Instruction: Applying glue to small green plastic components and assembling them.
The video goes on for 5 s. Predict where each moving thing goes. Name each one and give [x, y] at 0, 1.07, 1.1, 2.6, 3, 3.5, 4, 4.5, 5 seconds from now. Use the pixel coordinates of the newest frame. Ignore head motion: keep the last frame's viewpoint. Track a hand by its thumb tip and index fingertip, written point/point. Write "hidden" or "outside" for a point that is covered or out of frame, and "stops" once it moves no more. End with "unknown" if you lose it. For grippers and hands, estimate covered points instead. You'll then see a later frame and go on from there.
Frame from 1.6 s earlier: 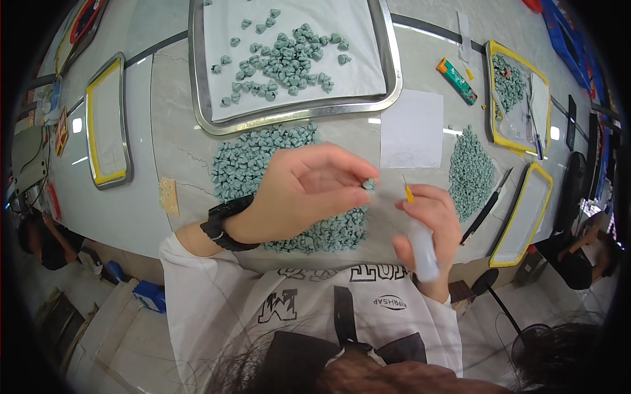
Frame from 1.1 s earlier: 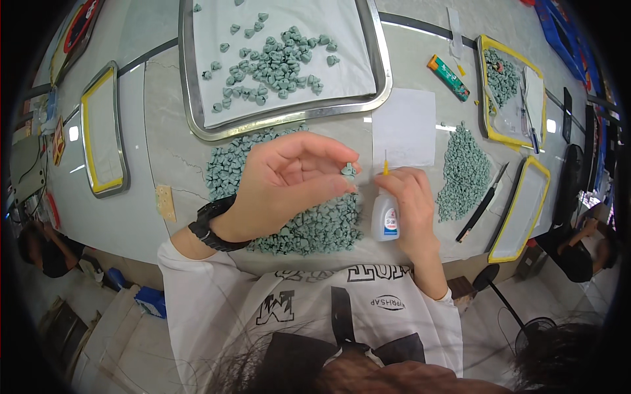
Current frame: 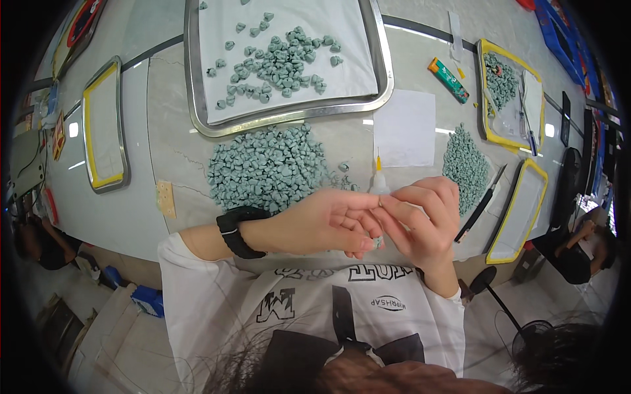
small green plastic component: [380, 202] [369, 204] [369, 204] [360, 180] [362, 181] [363, 180] [360, 180] [340, 171] [344, 160]
left hand: [367, 242]/[390, 210] [355, 214]/[369, 193] [355, 214]/[369, 192] [349, 189]/[351, 162] [350, 184]/[354, 163] [347, 185]/[358, 168] [353, 184]/[345, 163] [338, 173]/[330, 157] [338, 159]/[335, 143]
right hand: [389, 212]/[389, 196] [377, 208]/[379, 202] [376, 207]/[378, 202] [368, 189]/[374, 182] [375, 190]/[380, 184] [391, 186]/[395, 178] [391, 191]/[396, 183] [387, 194]/[392, 185] [571, 148]/[579, 156]

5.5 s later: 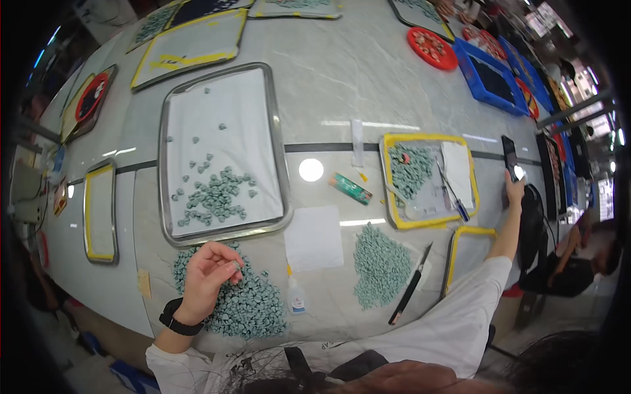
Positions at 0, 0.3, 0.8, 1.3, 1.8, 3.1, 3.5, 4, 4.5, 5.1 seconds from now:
black smartphone: [512, 159] [506, 158] [487, 181] [493, 174] [494, 176] [509, 186] stops
black device with red stripe: hidden hidden hidden hidden hidden [555, 253] [555, 253] [555, 253] [555, 253] [543, 236]
left hand: [232, 264]/[230, 258] [236, 265]/[235, 260] [236, 264]/[236, 259] [230, 259]/[229, 252] [222, 259]/[222, 251] [216, 183]/[212, 179] [230, 174]/[228, 168] [230, 184]/[242, 172] [213, 180]/[215, 167] [220, 186]/[223, 172]
right hand: [506, 171]/[524, 175] [501, 174]/[519, 179] [485, 183]/[499, 185] [478, 180]/[503, 174] [497, 178]/[507, 167] [535, 201]/[550, 203] [504, 243]/[509, 239] [503, 248]/[512, 227] [529, 249]/[530, 242] [533, 231]/[548, 245]

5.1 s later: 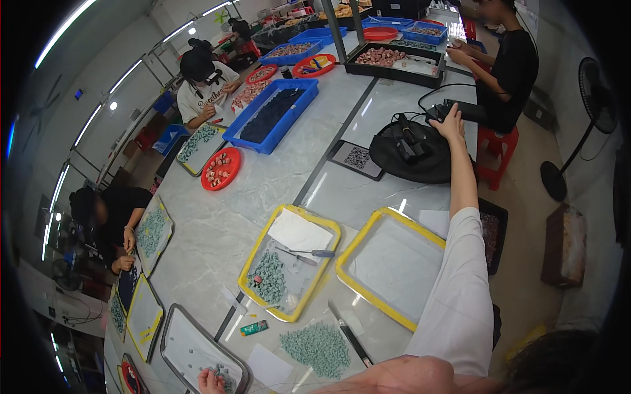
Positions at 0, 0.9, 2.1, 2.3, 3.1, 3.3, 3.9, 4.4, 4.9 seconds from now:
black device with red stripe: [439, 113] [471, 155] [468, 153] [465, 146] [456, 153] [450, 152] [446, 173] [431, 174] [420, 161]
long black charging cable: [439, 88] [439, 88] [439, 88] [439, 88] [439, 88] [439, 88] [439, 88] [439, 88] [451, 100]
left hand: [221, 377]/[215, 370] [205, 368]/[202, 364] [213, 371]/[212, 369] [212, 373]/[212, 371] [213, 375]/[211, 372] [202, 368]/[201, 365] [287, 290]/[272, 259] [428, 175]/[405, 161] [421, 171]/[396, 153]
right hand: [434, 121]/[458, 102] [474, 161]/[484, 136] [472, 166]/[462, 132] [464, 159]/[460, 130] [460, 152]/[473, 129] [466, 142]/[457, 139] [448, 163]/[439, 159] [447, 168]/[436, 157] [417, 119]/[412, 124]

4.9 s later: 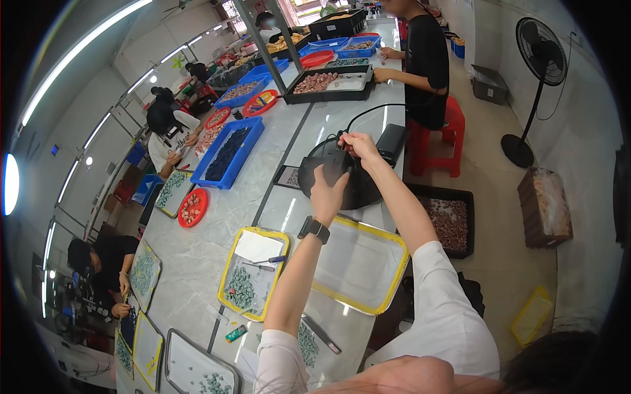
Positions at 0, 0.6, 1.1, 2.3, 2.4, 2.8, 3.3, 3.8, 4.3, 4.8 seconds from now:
black device with red stripe: [333, 167] [340, 180] [341, 179] [336, 185] [335, 185] [336, 186] [340, 182] [336, 172] [331, 169] [331, 169]
long black charging cable: [371, 109] [444, 116] [481, 151] [390, 123] [390, 124] [389, 123] [384, 128] [369, 124] stops
left hand: [346, 175]/[324, 165] [344, 187]/[332, 181] [345, 188]/[331, 180] [342, 199]/[331, 179] [342, 199]/[331, 179] [342, 200]/[331, 180] [344, 192]/[332, 180] [330, 173]/[326, 178] [310, 233]/[312, 216] outside/[214, 382]
right hand: [342, 134]/[339, 139] [425, 174]/[430, 180] [466, 202]/[468, 204] [358, 150]/[357, 149] [357, 151]/[356, 151] [357, 154]/[356, 155] [365, 153]/[364, 146] [394, 173]/[390, 159] [390, 169]/[388, 156] [356, 173]/[361, 141]

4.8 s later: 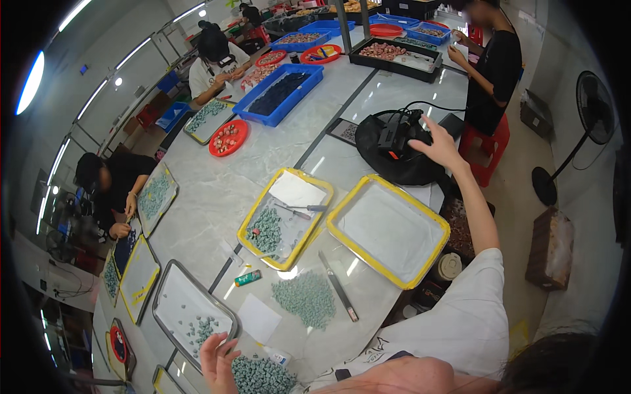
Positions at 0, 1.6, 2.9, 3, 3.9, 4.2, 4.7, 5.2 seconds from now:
black power bank: [451, 127] [451, 127] [451, 127] [451, 127] [449, 130] [451, 134] [440, 150] [435, 161]
short black USB cable: hidden hidden hidden hidden hidden [425, 145] [435, 126] [425, 123]
left hand: [223, 354]/[216, 333] [209, 374]/[208, 362] [242, 317]/[234, 292] [247, 317]/[238, 291] [242, 319]/[238, 298] [248, 310]/[247, 293] [373, 263]/[364, 223] [457, 179]/[418, 147]
right hand: [414, 143]/[425, 115] [424, 143]/[428, 141] [440, 148]/[439, 144] [445, 148]/[442, 144] [437, 148]/[435, 142] [434, 149]/[432, 141] [450, 130]/[448, 127] [438, 130]/[437, 131]

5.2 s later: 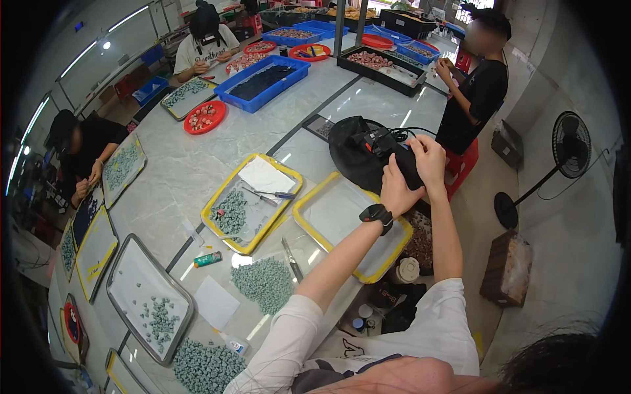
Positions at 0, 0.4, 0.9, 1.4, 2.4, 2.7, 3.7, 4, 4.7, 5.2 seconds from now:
black power bank: [407, 166] [384, 204] [298, 270] [301, 260] [292, 249] [297, 240] [306, 227] [305, 226] [313, 220] [341, 202]
short black USB cable: [402, 131] [398, 120] [414, 164] [405, 127] [327, 188] [333, 199] [337, 198] [336, 199] [343, 169] [336, 147]
left hand: [425, 187]/[392, 153] [395, 205]/[391, 201] [302, 273]/[313, 275] [304, 257]/[318, 261] [285, 235]/[318, 239] [289, 226]/[314, 232] [298, 217]/[313, 215] [297, 219]/[310, 216] [311, 206]/[316, 209] [322, 187]/[326, 190]
right hand: [414, 139]/[412, 141] [421, 122]/[416, 127] [429, 160]/[433, 155] [418, 109]/[408, 103] [333, 193]/[327, 187] [336, 204]/[339, 202] [344, 202]/[349, 201] [342, 203]/[345, 200] [348, 186]/[345, 180] [347, 210]/[340, 202]

